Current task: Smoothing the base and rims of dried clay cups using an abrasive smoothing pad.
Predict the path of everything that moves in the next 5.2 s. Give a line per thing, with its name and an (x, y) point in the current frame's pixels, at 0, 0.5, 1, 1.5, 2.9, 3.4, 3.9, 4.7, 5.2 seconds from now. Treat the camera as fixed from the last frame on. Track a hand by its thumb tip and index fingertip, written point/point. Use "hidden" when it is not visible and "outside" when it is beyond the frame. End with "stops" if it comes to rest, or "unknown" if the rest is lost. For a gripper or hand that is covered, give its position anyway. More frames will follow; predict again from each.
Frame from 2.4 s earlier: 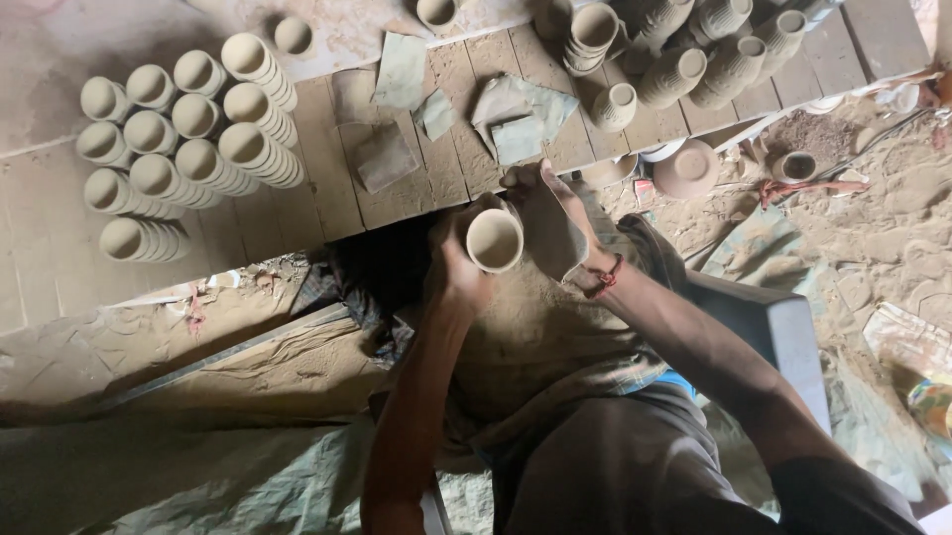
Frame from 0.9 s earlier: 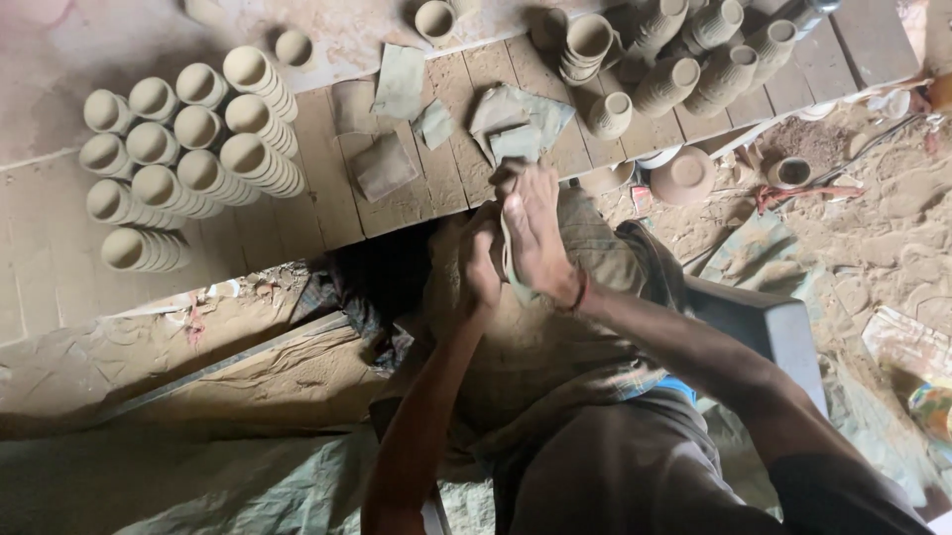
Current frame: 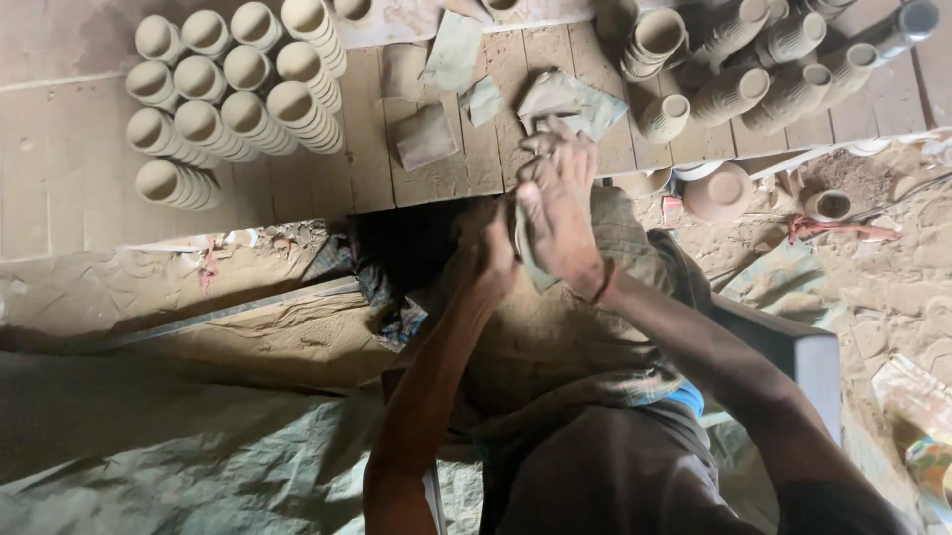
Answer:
grey-green abrasive pad: (528, 247) (514, 251) (585, 211) (564, 235) (508, 248) (510, 236) (541, 224) (532, 223) (589, 214)
left hand: (507, 196)/(532, 190) (533, 206)/(537, 192) (488, 192)/(522, 190) (512, 189)/(532, 196) (508, 186)/(541, 174) (503, 197)/(517, 186) (474, 215)/(503, 204) (473, 189)/(505, 178) (494, 188)/(521, 190)
right hand: (529, 187)/(519, 175) (502, 190)/(504, 181) (586, 141)/(545, 143) (570, 156)/(526, 157) (479, 200)/(488, 181) (481, 168)/(486, 169) (527, 147)/(531, 145) (512, 146)/(518, 118) (590, 147)/(563, 167)

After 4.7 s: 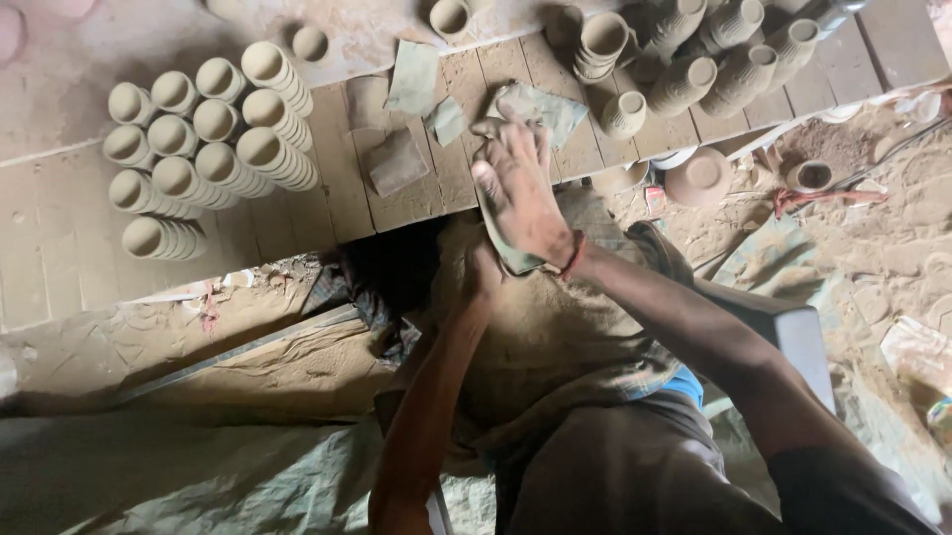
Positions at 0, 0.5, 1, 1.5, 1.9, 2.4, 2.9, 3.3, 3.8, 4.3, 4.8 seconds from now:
small ribbed clay cup: hidden (506, 238) (516, 239) (520, 250) (531, 257) (528, 264) (538, 274) (542, 274) (547, 273) (522, 251) (502, 232)
grey-green abrasive pad: (506, 238) (560, 222) (532, 253) (530, 262) (545, 264) (537, 279) (554, 267) (541, 275) (572, 265) (526, 255) (545, 211)
left hand: (448, 212)/(478, 197) (468, 209)/(494, 206) (500, 226)/(513, 213) (514, 224)/(527, 206) (566, 193)/(577, 176) (619, 157)/(629, 144) (627, 170)/(635, 162) (577, 218)/(587, 208) (540, 265)/(544, 253) (522, 221)/(531, 211) (507, 206)/(502, 205)
right hand: (472, 168)/(478, 140) (551, 157)/(526, 181) (527, 181)/(490, 168) (529, 201)/(485, 195) (533, 189)/(500, 185) (493, 319)/(490, 301) (513, 294)/(494, 271) (552, 264)/(525, 221) (519, 196)/(481, 223) (497, 241)/(499, 232) (504, 203)/(501, 184)

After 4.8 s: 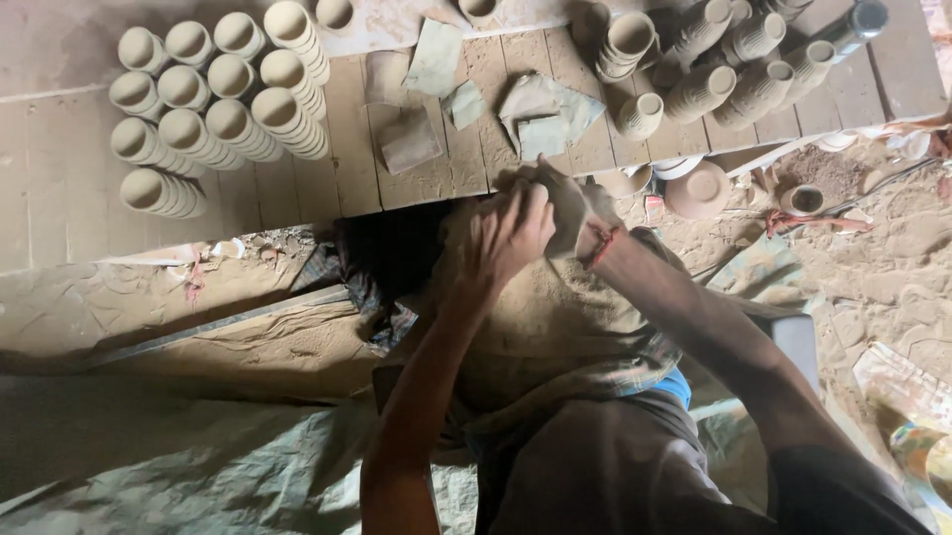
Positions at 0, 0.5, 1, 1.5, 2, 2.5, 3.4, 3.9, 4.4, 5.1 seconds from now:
small ribbed clay cup: (523, 221) (506, 205) (496, 217) (513, 219) (554, 222) (567, 230) (562, 223) (578, 239) (553, 242) (564, 257)
grey-green abrasive pad: (562, 210) (561, 210) (584, 220) (580, 227) (582, 231) (596, 236) (600, 228) (605, 238) (569, 257) (586, 255)
left hand: (532, 196)/(526, 194) (491, 177)/(510, 180) (461, 180)/(494, 187) (485, 192)/(515, 186) (531, 218)/(542, 199) (570, 241)/(564, 200) (544, 244)/(565, 211) (587, 241)/(576, 206) (555, 222)/(557, 212) (556, 238)/(560, 227)
right hand: (524, 196)/(522, 176) (528, 190)/(513, 206) (563, 181)/(538, 197) (534, 206)/(546, 207) (556, 189)/(540, 192) (568, 176)/(526, 190) (589, 166)/(572, 186) (581, 173)/(568, 198) (585, 192)/(543, 172) (588, 172)/(543, 166)

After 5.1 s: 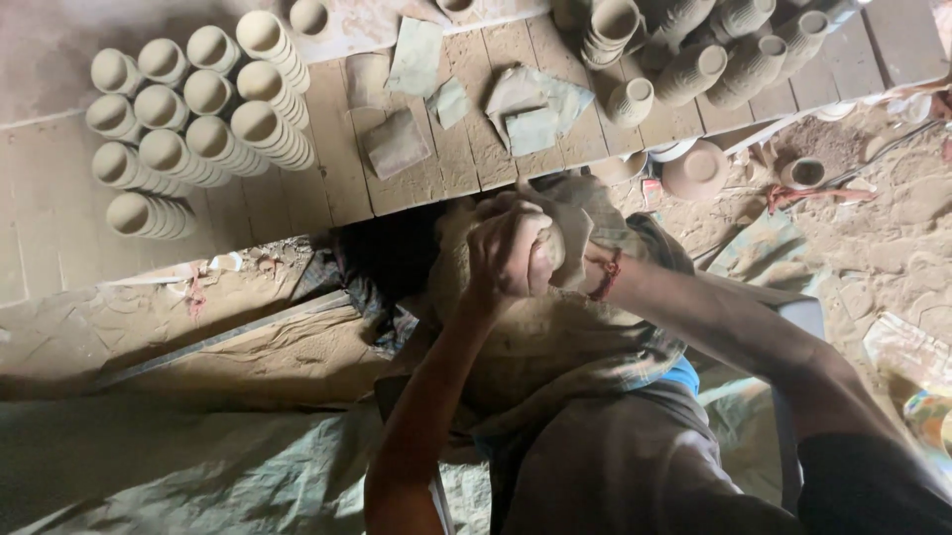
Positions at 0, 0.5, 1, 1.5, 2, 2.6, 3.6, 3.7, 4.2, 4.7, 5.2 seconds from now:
small ribbed clay cup: (547, 247) (529, 225) (514, 208) (518, 199) (517, 198) (521, 203) (515, 194) (506, 188) (533, 197) (552, 202) (549, 211)
grey-green abrasive pad: (570, 242) (538, 268) (576, 187) (574, 197) (581, 190) (567, 197) (559, 195) (568, 186) (566, 202) (568, 197) (560, 185)
left hand: (537, 228)/(541, 216) (517, 216)/(525, 202) (506, 188)/(508, 185) (491, 188)/(517, 180) (489, 193)/(518, 180) (507, 191)/(515, 177) (514, 189)/(500, 164) (512, 193)/(492, 161) (541, 213)/(521, 169) (555, 221)/(534, 177) (550, 222)/(539, 191)
right hand: (563, 157)/(517, 155) (533, 231)/(514, 221) (570, 127)/(550, 145) (569, 142)/(544, 160) (577, 134)/(556, 151) (565, 134)/(523, 125) (593, 199)/(570, 163) (601, 192)/(574, 162) (636, 198)/(556, 175) (580, 193)/(552, 184) (587, 193)/(549, 152)

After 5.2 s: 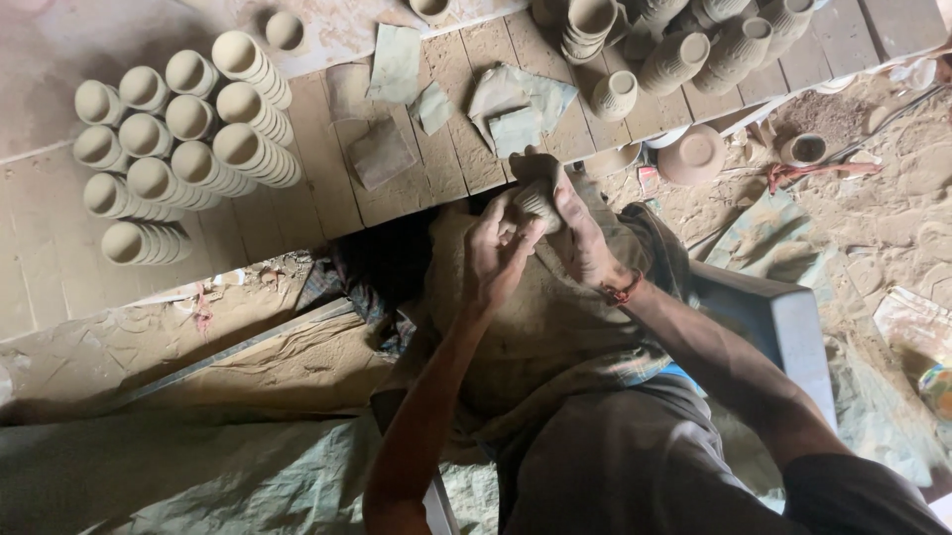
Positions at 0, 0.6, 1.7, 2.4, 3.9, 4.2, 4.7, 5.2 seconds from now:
small ribbed clay cup: (534, 210) (539, 208) (544, 212) (558, 223) (571, 226) (568, 233) (567, 219) (574, 228)
grey-green abrasive pad: (541, 184) (553, 194) (562, 182) (563, 192) (583, 194) (578, 208) (577, 182) (584, 202)
left hand: (536, 221)/(523, 189) (543, 222)/(516, 186) (546, 225)/(525, 192) (572, 244)/(543, 191) (563, 230)/(559, 211) (569, 236)/(571, 233) (568, 239)/(557, 194) (586, 241)/(562, 202)
right hand: (568, 192)/(530, 150) (573, 176)/(542, 169) (579, 199)/(568, 146) (597, 222)/(563, 160) (602, 218)/(592, 156) (601, 232)/(575, 171) (602, 203)/(574, 148) (601, 228)/(585, 161)

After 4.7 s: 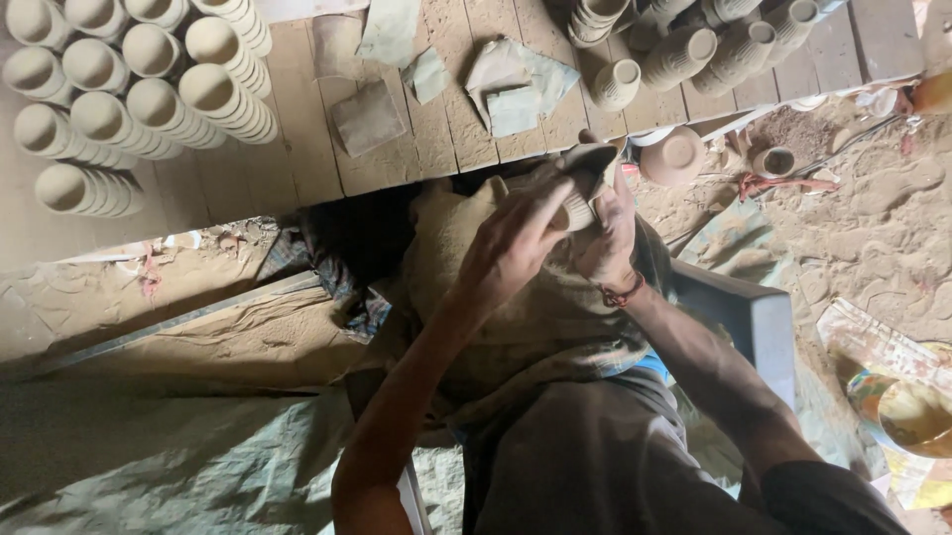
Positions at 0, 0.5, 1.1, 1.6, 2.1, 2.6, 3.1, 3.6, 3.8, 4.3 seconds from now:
grey-green abrasive pad: (591, 172) (594, 194) (605, 191) (600, 185) (596, 195) (600, 182) (603, 194) (604, 172) (606, 189) (608, 185)
left hand: (567, 230)/(565, 182) (585, 235)/(564, 191) (570, 221)/(571, 210) (566, 233)/(573, 189) (571, 218)/(576, 221) (573, 225)/(578, 190) (576, 222)/(575, 195) (576, 228)/(570, 186) (573, 216)/(576, 207) (573, 228)/(575, 194)
right hand: (618, 198)/(588, 137) (614, 223)/(596, 152) (625, 218)/(613, 146) (627, 225)/(600, 149) (612, 220)/(604, 154) (620, 209)/(594, 153) (623, 222)/(609, 150) (627, 204)/(608, 141) (621, 213)/(614, 145) (632, 213)/(609, 146)

